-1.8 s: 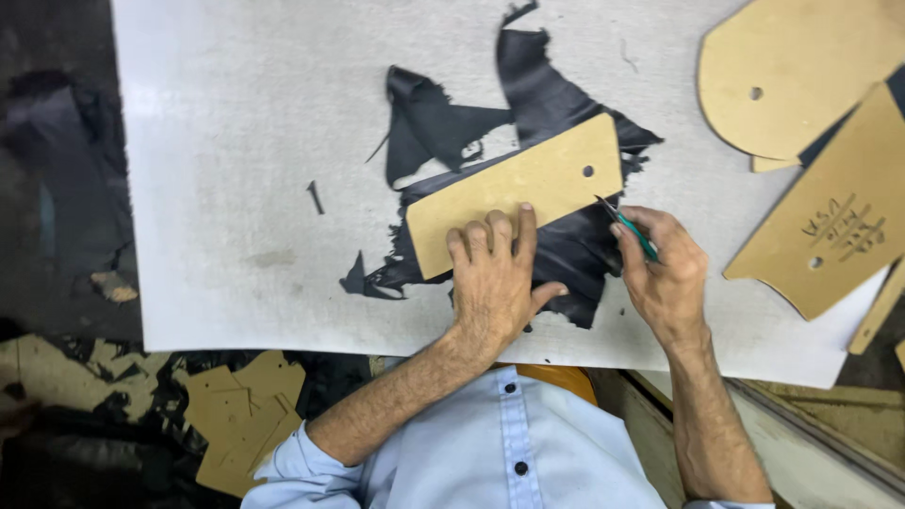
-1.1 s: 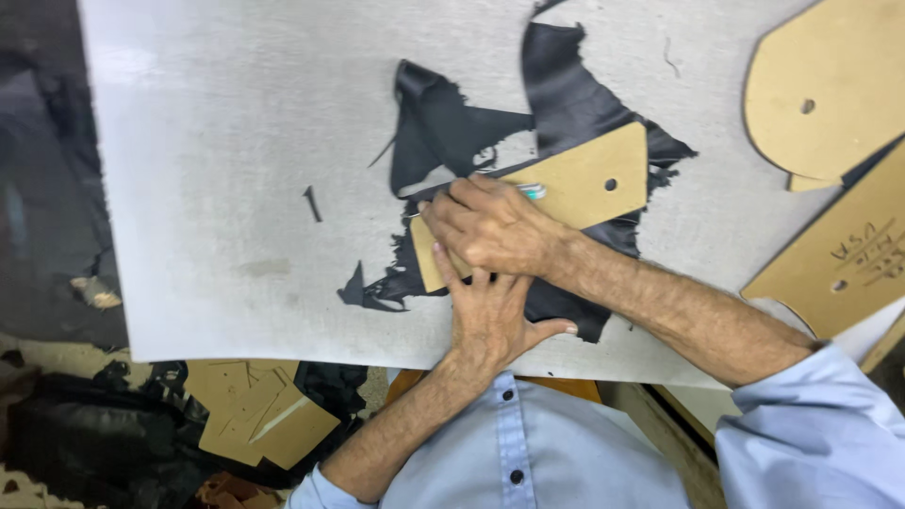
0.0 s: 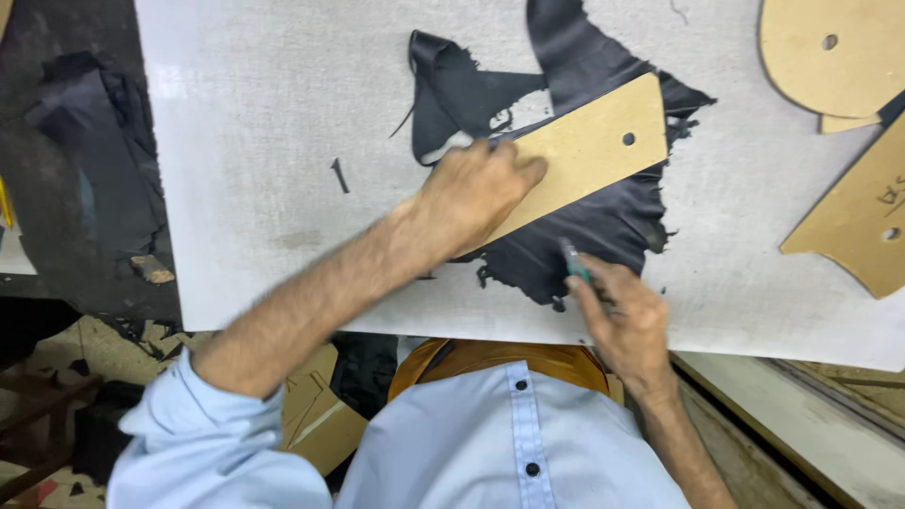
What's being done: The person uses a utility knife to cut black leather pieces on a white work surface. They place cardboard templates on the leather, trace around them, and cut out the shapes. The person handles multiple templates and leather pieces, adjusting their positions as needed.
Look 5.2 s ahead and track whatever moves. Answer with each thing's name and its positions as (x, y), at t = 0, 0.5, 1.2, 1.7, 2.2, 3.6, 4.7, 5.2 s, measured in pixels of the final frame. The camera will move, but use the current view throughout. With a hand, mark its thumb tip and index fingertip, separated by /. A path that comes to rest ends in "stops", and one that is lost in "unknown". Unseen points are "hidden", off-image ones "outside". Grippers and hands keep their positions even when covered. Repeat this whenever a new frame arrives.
teal utility knife: (580, 271) (547, 275) (500, 279) (547, 245) (547, 245) (661, 256) (762, 337) (761, 333)
long rectangular cardboard template with a hole: (559, 167) (559, 167) (559, 167) (559, 167) (559, 167) (560, 195) (672, 270) (668, 270)
long black leather panel: (568, 188) (568, 188) (568, 188) (568, 188) (568, 188) (568, 188) (548, 173) (556, 167)
left hand: (506, 193)/(541, 161) (515, 200)/(604, 143) (491, 216)/(604, 143) (494, 216)/(591, 156) (489, 217)/(582, 158) (496, 274)/(504, 198) (461, 199)/(429, 170) (463, 202)/(448, 191)
right hand: (574, 278)/(583, 255) (457, 227)/(456, 230) (521, 294)/(512, 275) (483, 282)/(468, 266) (483, 286)/(469, 268) (633, 229)/(676, 194) (761, 286)/(767, 277) (757, 286)/(764, 279)

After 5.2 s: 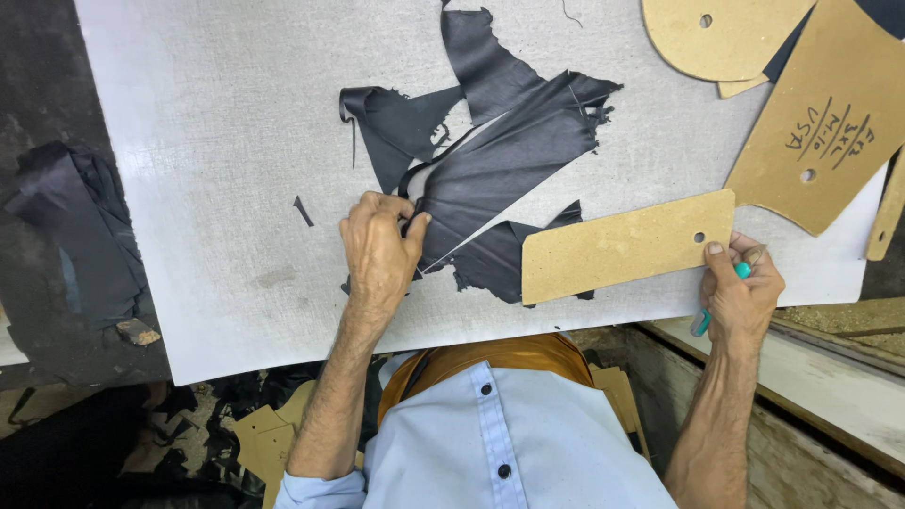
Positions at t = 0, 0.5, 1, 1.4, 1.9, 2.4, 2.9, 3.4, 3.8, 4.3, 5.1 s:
teal utility knife: (727, 288) (741, 291) (558, 187) (709, 143) (647, 204) (625, 212) (632, 255) (610, 206) (612, 194) (622, 228) (518, 233)
long rectangular cardboard template with a hole: (628, 246) (632, 245) (380, 241) (380, 237) (24, 266) (41, 117) (89, 128) stops
long black leather panel: (492, 167) (382, 225) (357, 205) (342, 204) outside outside (65, 150) stops
wide ragged black leather offcut: (498, 260) (498, 260) (498, 260) (498, 260) (498, 260) (498, 260) (513, 265) (543, 250) (500, 212) (497, 212) (502, 200)
small triangular black leather scrap: (595, 99) (595, 99) (523, 147) (697, 107) (640, 164) (621, 173) (605, 183) (597, 173) (613, 174) (642, 203) (642, 203)
small jagged black leather scrap: (403, 276) (403, 276) (403, 276) (403, 276) (403, 276) (403, 276) (404, 267) (376, 289) (385, 302) stops
left hand: (425, 219)/(409, 211) (324, 241)/(316, 226) (329, 263)/(324, 247) (339, 255)/(335, 243) (123, 298)/(114, 286) (218, 241)/(189, 214) (400, 296)/(393, 280) (481, 267)/(465, 249) (422, 205)/(404, 182) (412, 208)/(399, 186) (415, 222)/(401, 191)
right hand: (712, 246)/(718, 238) (731, 247)/(727, 240) (520, 177)/(540, 156) (671, 130)/(685, 135) (626, 198)/(648, 190) (613, 197)/(631, 194) (606, 231)/(623, 218) (581, 194)/(591, 194) (594, 180)/(604, 164) (611, 230)/(614, 211) (456, 251)/(442, 235)

